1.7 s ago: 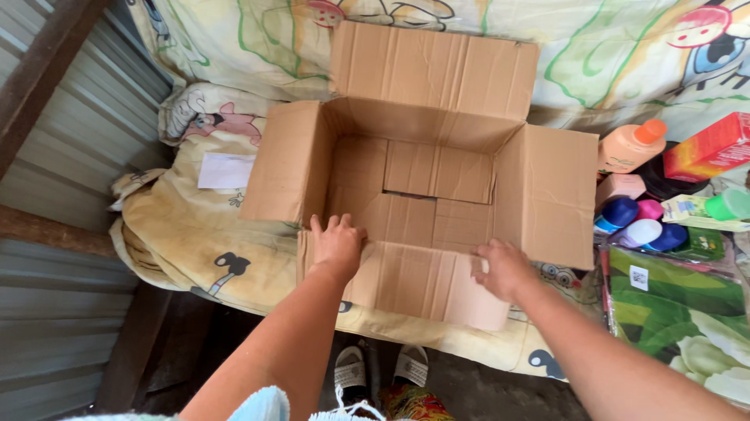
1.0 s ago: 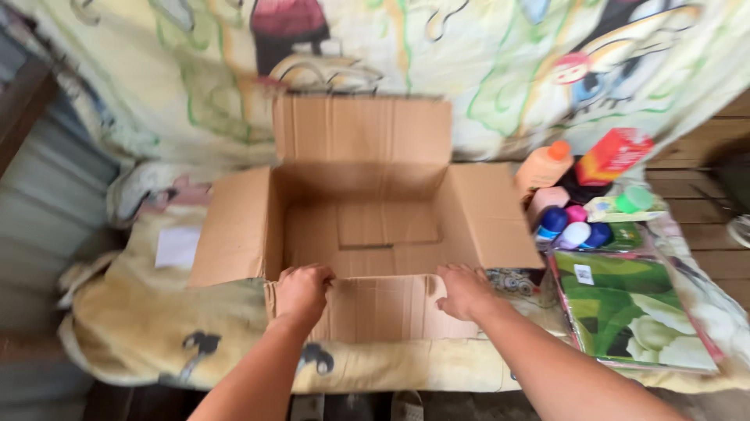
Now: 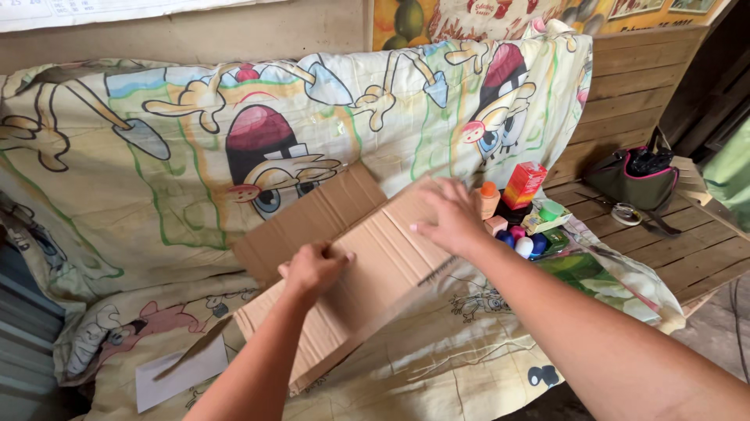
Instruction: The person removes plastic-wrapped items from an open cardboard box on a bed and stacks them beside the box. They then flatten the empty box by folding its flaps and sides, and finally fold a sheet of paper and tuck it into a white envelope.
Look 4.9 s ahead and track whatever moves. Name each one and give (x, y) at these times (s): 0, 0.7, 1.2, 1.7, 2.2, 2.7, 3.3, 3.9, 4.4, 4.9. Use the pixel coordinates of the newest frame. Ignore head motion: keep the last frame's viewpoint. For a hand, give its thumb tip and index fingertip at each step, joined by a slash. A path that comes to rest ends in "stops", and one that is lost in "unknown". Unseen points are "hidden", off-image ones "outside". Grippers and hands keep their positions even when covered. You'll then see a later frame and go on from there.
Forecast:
brown cardboard box: (346, 267) (349, 280) (356, 269) (344, 273) (324, 278) (323, 285) (329, 258) stops
left hand: (352, 257)/(338, 258) (328, 253)/(315, 248) (326, 239)/(315, 238) (330, 240)/(315, 233) (361, 255)/(356, 222) (307, 269)/(316, 244) (290, 304)/(271, 265) (306, 318)/(311, 301) (321, 309)/(315, 305) (317, 313)/(299, 315)
right hand: (414, 230)/(419, 190) (419, 211)/(430, 215) (439, 172)/(446, 190) (451, 172)/(440, 203) (451, 177)/(435, 203) (416, 223)/(413, 222) (386, 284)/(383, 254) (391, 284)/(391, 252) (399, 281)/(397, 248) (395, 286)/(389, 248)

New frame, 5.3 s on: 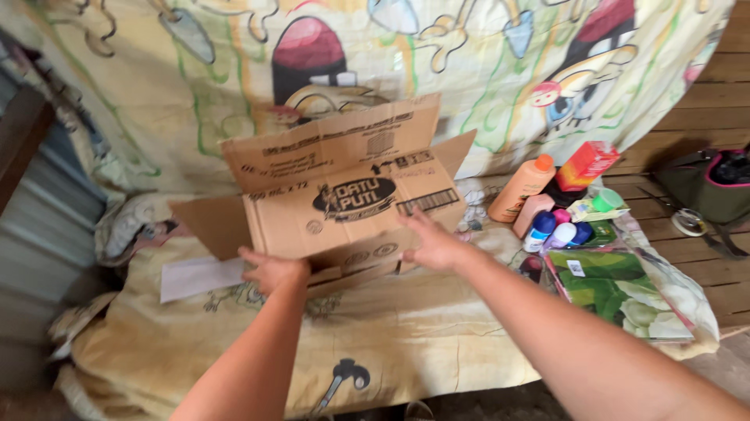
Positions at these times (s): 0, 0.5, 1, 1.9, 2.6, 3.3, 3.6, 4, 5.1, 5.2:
brown cardboard box: (352, 205) (370, 193) (386, 188) (380, 192) (393, 194) (384, 182) (390, 185) (383, 185) (396, 195) (393, 198)
left hand: (292, 255)/(241, 247) (298, 243)/(269, 228) (303, 225)/(279, 196) (289, 192)/(279, 198) (270, 181)/(275, 198) (253, 163)/(256, 175) (258, 170)/(256, 182) (274, 178)/(270, 188) (295, 186)/(293, 194) (304, 180)/(300, 195)
right hand: (401, 258)/(400, 214) (414, 261)/(416, 212) (412, 252)/(423, 202) (386, 241)/(389, 203) (397, 247)/(398, 234) (438, 255)/(436, 246) (438, 253)/(444, 239) (435, 202)/(432, 204) (451, 198)/(445, 200) (450, 195)/(444, 196)

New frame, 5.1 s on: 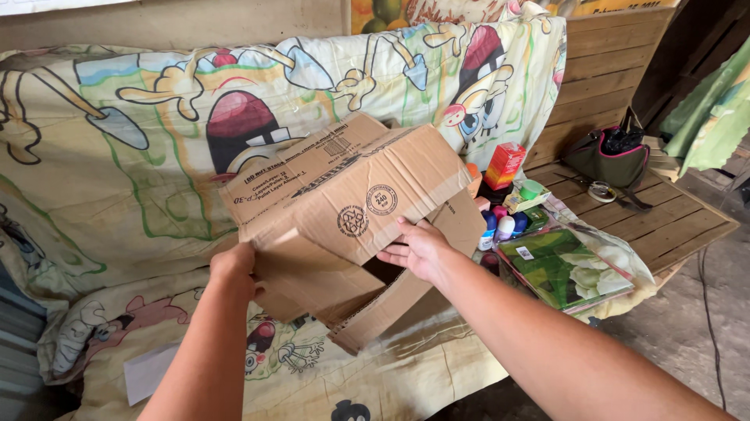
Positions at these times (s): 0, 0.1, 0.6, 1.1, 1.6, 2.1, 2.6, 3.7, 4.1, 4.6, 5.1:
brown cardboard box: (352, 228) (349, 231) (349, 232) (351, 233) (357, 254) (345, 254) (344, 254) (336, 258) (339, 256) (357, 247) (385, 250)
left hand: (254, 243)/(253, 252) (261, 235)/(260, 251) (269, 271)/(270, 256) (267, 269)/(264, 255) (271, 266)/(261, 244) (260, 276)/(253, 239) (308, 326)/(309, 242) (312, 247)/(314, 234) (310, 236)/(310, 228) (325, 251)/(335, 236) (346, 274)/(359, 252)
right hand: (400, 218)/(396, 221) (399, 216)/(394, 218) (404, 225)/(396, 230) (407, 216)/(404, 224) (415, 221)/(405, 224) (398, 225)/(391, 225) (399, 226)/(394, 225) (447, 193)/(438, 193) (404, 235)/(392, 221) (463, 242)/(453, 225) (488, 194)/(483, 199)

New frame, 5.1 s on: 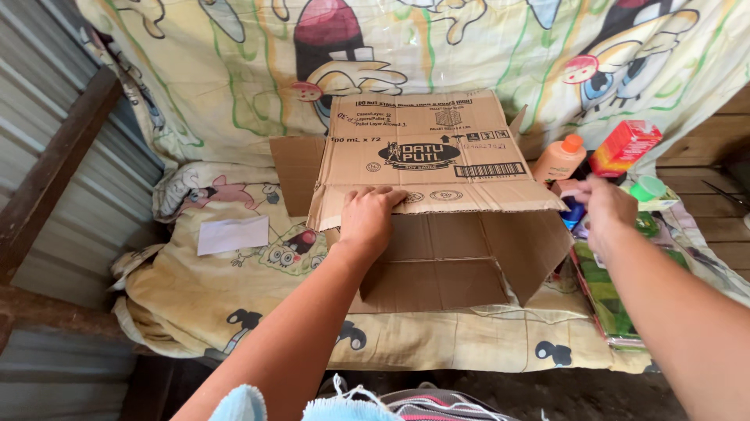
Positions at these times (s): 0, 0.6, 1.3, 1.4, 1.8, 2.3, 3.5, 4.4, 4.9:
brown cardboard box: (431, 201) (411, 199) (427, 204) (429, 204) (443, 206) (460, 201) (383, 207) (387, 241) (412, 244)
left hand: (384, 211)/(404, 195) (366, 239)/(382, 211) (369, 224)/(318, 184) (347, 192)/(305, 190) (360, 200)/(341, 189) (370, 170)/(367, 166) (310, 187)/(308, 185) (283, 217)/(274, 211) (301, 236)/(289, 231)
right hand: (584, 176)/(575, 180) (502, 205)/(507, 192) (527, 212)/(534, 200) (527, 214)/(534, 200) (533, 203)/(545, 204) (563, 200)/(566, 194) (452, 229)/(467, 220) (441, 269)/(448, 238) (472, 280)/(477, 247)

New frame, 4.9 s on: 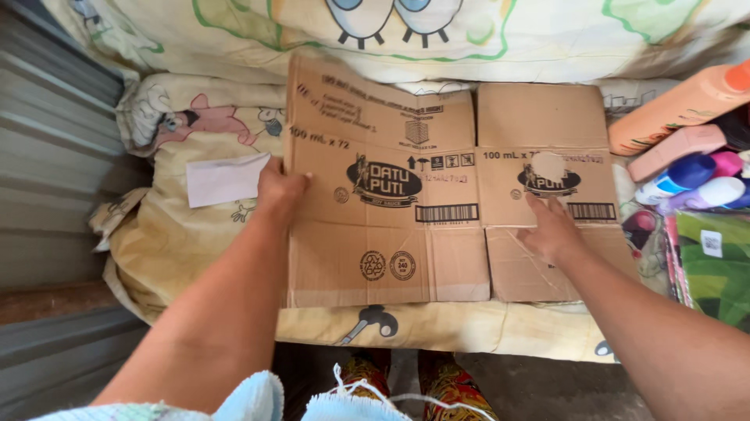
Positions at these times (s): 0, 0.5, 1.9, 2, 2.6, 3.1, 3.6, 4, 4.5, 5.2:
brown cardboard box: (451, 189) (453, 190) (459, 199) (459, 197) (456, 192) (462, 189) (461, 187) (466, 184) (472, 192) (471, 190)
left hand: (311, 178)/(295, 169) (308, 144)/(282, 135) (398, 242)/(400, 173) (396, 242)/(395, 171) (395, 235)/(338, 193) (415, 236)/(384, 190) (433, 250)/(397, 193) (405, 255)/(372, 196) (373, 211)/(356, 135) (370, 213)/(342, 155)
right hand: (518, 234)/(531, 191) (505, 236)/(505, 202) (485, 243)/(496, 182) (492, 241)/(503, 183) (581, 204)/(632, 202) (521, 230)/(548, 187) (497, 242)/(519, 185) (497, 228)/(532, 186) (450, 188)/(470, 128) (454, 211)/(464, 148)

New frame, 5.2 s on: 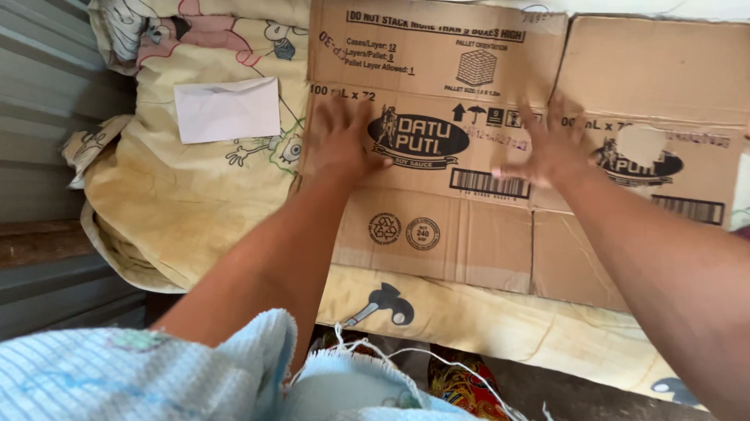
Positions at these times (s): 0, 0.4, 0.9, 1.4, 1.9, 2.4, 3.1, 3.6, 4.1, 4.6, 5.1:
brown cardboard box: (521, 152) (516, 151) (517, 141) (512, 132) (492, 138) (493, 138) (518, 144) stops
white envelope: (227, 110) (227, 110) (227, 110) (227, 110) (227, 110) (227, 110) (227, 110) (244, 111) (218, 95) (259, 83) (312, 78)
left hand: (391, 168)/(364, 90) (342, 181)/(291, 183) (319, 145)/(281, 151) (496, 227)/(477, 180) (489, 282)/(494, 219) (464, 250)/(472, 198) (297, 157)/(280, 115) (239, 131)/(253, 114) (226, 98)/(224, 86) (251, 84)/(250, 54) (304, 81)/(297, 79)
right hand: (494, 177)/(522, 96) (518, 228)/(579, 176) (488, 295)/(497, 217) (529, 227)/(520, 201) (554, 264)/(586, 221) (568, 261)/(619, 208) (403, 176)/(437, 112) (339, 169)/(349, 109) (305, 142)/(333, 105) (324, 85)/(326, 97) (382, 58)/(373, 64)

